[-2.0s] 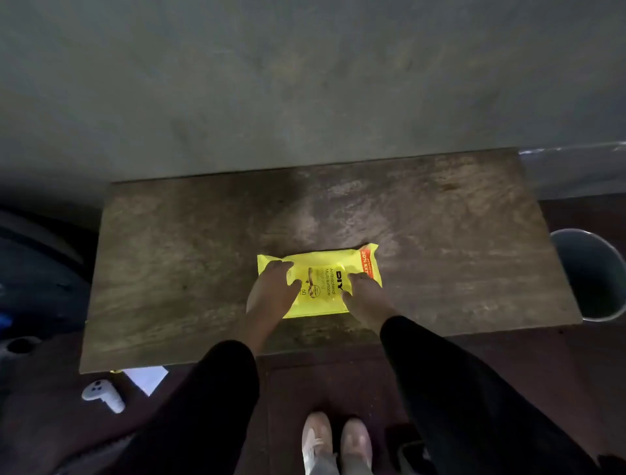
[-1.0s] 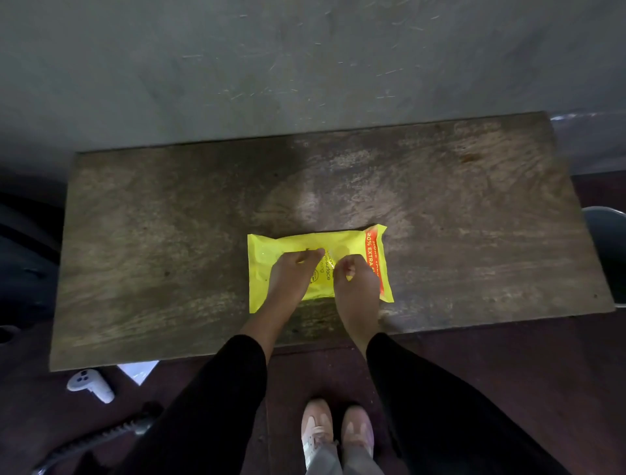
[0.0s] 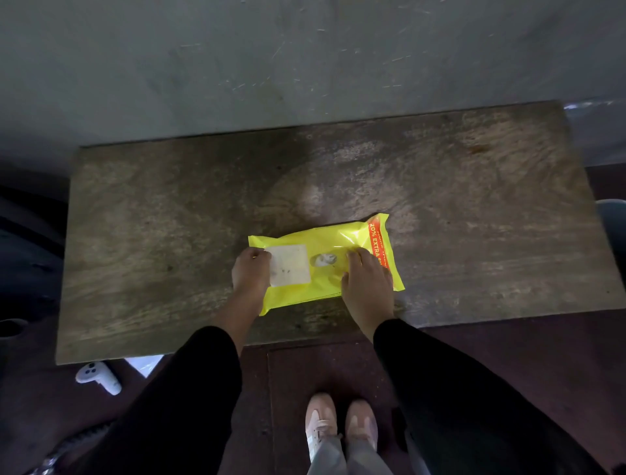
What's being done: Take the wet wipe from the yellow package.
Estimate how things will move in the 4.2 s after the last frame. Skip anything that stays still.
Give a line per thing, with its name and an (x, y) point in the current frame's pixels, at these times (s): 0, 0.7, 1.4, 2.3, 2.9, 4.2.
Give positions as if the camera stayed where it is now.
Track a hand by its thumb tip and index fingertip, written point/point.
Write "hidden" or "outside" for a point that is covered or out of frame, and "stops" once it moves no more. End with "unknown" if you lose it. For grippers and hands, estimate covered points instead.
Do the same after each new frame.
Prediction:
white wet wipe: (326, 260) (322, 258) (349, 290) (405, 320) (412, 310) (435, 284)
left hand: (266, 254)/(270, 256) (276, 246)/(282, 248) (315, 243)/(325, 242) (306, 291)/(293, 249) (302, 278)/(294, 249) (456, 279)/(425, 290)
right hand: (347, 270)/(350, 249) (336, 244)/(335, 248) (350, 237)/(344, 223) (350, 308)/(339, 262) (363, 297)/(357, 275) (451, 282)/(460, 252)

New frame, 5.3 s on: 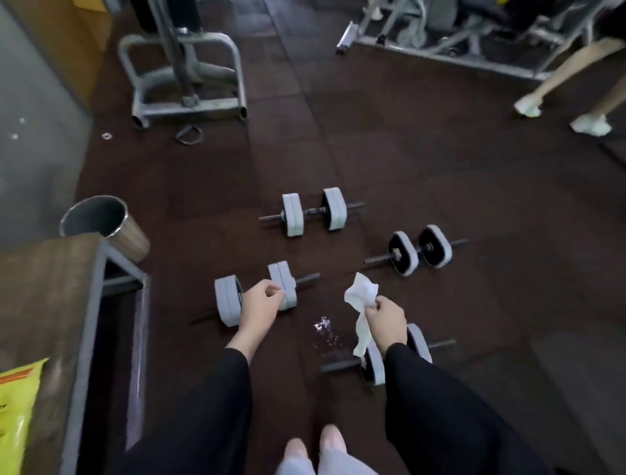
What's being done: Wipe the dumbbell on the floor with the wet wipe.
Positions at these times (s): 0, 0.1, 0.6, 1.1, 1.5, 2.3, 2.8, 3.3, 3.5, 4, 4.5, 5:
white wet wipe: (362, 306) (388, 328) (474, 403) (464, 396) (419, 371) (389, 352) (390, 353) (388, 353) (390, 352) stops
left hand: (282, 290)/(281, 288) (311, 305)/(310, 304) (398, 365)/(397, 364) (417, 375)/(414, 373) (390, 354)/(388, 350) (376, 339)/(375, 336) stops
right hand: (375, 311)/(378, 317) (402, 333)/(404, 339) (483, 404)/(493, 415) (469, 391)/(464, 396) (421, 365)/(427, 367) (387, 365)/(380, 359) (380, 361)/(374, 356) (383, 366)/(377, 359) (394, 365)/(387, 354) (386, 364)/(377, 358) (392, 354)/(387, 350) (402, 354)/(396, 346)

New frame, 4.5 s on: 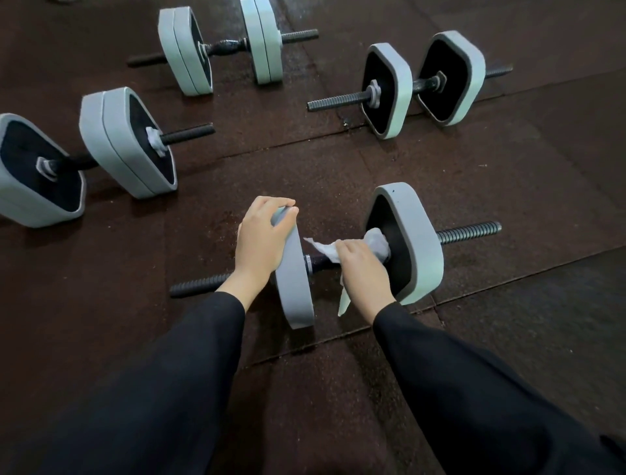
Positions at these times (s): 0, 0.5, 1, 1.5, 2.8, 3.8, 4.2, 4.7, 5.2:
white wet wipe: (342, 251) (351, 248) (356, 245) (331, 249) (323, 278) (336, 260) (342, 258) (344, 274) (354, 236)
right hand: (347, 255)/(337, 250) (369, 253)/(358, 240) (384, 250)/(369, 234) (329, 269)/(316, 266) (332, 292)/(318, 284) (352, 272)/(347, 272) (316, 265)/(304, 260) (364, 242)/(351, 242) (365, 242)/(354, 242)

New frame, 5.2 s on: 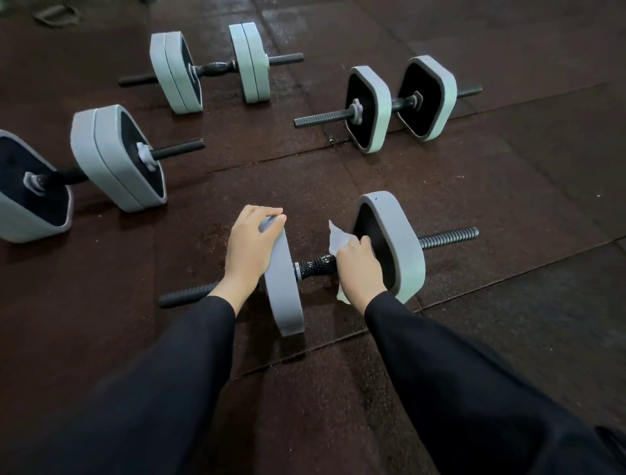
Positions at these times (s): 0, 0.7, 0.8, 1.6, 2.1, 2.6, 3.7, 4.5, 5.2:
white wet wipe: (340, 243) (332, 269) (319, 267) (435, 224) (432, 237) (440, 237) (463, 364) (438, 322) (394, 342)
dumbbell with two gray plates: (328, 264) (328, 265) (329, 264) (333, 265) (333, 261) (336, 252) (348, 335) (342, 262) (344, 273)
left hand: (280, 214)/(283, 209) (281, 214)/(282, 209) (281, 213)/(283, 208) (293, 218)/(251, 207) (284, 223)/(267, 230) (289, 227)/(271, 220) (321, 410)/(285, 359) (309, 308)/(281, 266) (275, 251)/(244, 225)
right hand: (351, 248)/(341, 249) (351, 281)/(342, 282) (335, 291)/(329, 296) (446, 160)/(446, 175) (373, 207)/(389, 203) (385, 217)/(401, 213) (403, 378)/(426, 374) (384, 303)/(407, 296) (396, 310)/(406, 294)

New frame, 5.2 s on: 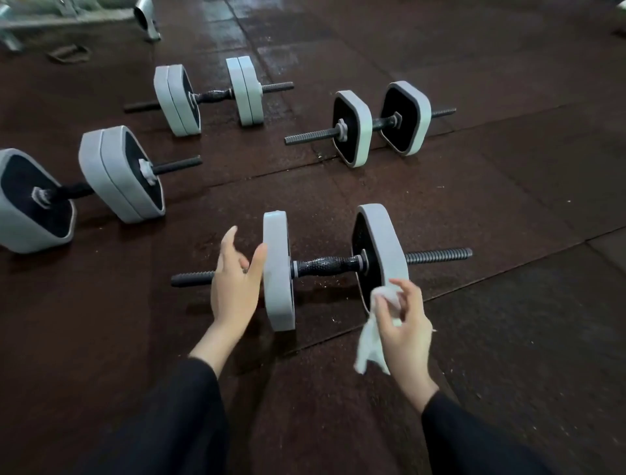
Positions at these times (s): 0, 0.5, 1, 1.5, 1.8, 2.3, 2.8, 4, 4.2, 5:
white wet wipe: (376, 328) (308, 290) (304, 279) (314, 277) (310, 273) (319, 284) (325, 288) (318, 278) (317, 288) (328, 292)
left hand: (263, 246)/(235, 224) (272, 223)/(269, 216) stops
right hand: (376, 298)/(385, 282) (306, 267)/(297, 259) (309, 274)/(292, 263) (315, 301)/(305, 276) (315, 279)/(304, 265) (339, 274)/(328, 269) (364, 261)/(341, 260) (318, 308)/(306, 267) (332, 306)/(335, 263) (312, 241)/(330, 263)

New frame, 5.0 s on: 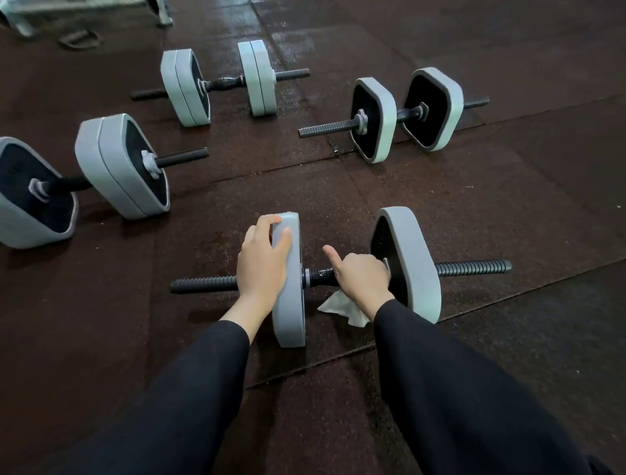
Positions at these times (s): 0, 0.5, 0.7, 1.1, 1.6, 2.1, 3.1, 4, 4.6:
white wet wipe: (343, 306) (359, 277) (333, 296) (419, 275) (407, 286) (399, 314) (398, 422) (391, 392) (339, 327)
dumbbell with two gray plates: (343, 275) (343, 276) (343, 276) (343, 276) (345, 276) (343, 265) (351, 327) (348, 286) (348, 292)
left hand: (282, 226)/(280, 217) (283, 225)/(279, 215) (297, 226)/(278, 213) (306, 247)/(286, 245) (301, 244)/(287, 250) (302, 266)/(276, 247) (316, 391)/(281, 362) (316, 340)/(283, 313) (277, 227)/(265, 217)
right hand: (327, 248)/(346, 271) (306, 267)/(304, 277) (340, 277)/(321, 267) (426, 200)/(442, 215) (389, 222)/(406, 233) (397, 241)/(419, 243) (402, 369)/(439, 370) (394, 320)/(421, 319) (341, 289)/(358, 277)

